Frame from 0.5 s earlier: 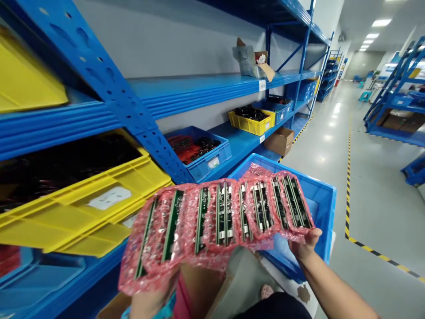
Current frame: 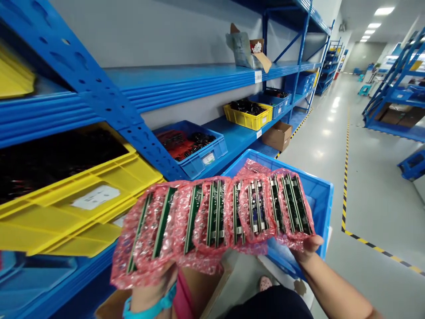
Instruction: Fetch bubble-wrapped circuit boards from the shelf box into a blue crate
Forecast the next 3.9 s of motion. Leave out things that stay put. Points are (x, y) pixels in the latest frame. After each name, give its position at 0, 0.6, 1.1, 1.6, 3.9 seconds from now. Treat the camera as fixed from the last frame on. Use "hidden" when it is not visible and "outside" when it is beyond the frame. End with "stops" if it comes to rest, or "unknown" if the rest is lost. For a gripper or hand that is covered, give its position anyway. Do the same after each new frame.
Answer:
bundle of circuit boards in pink bubble wrap: (224, 220) (241, 213) (241, 214) (245, 214) (266, 201)

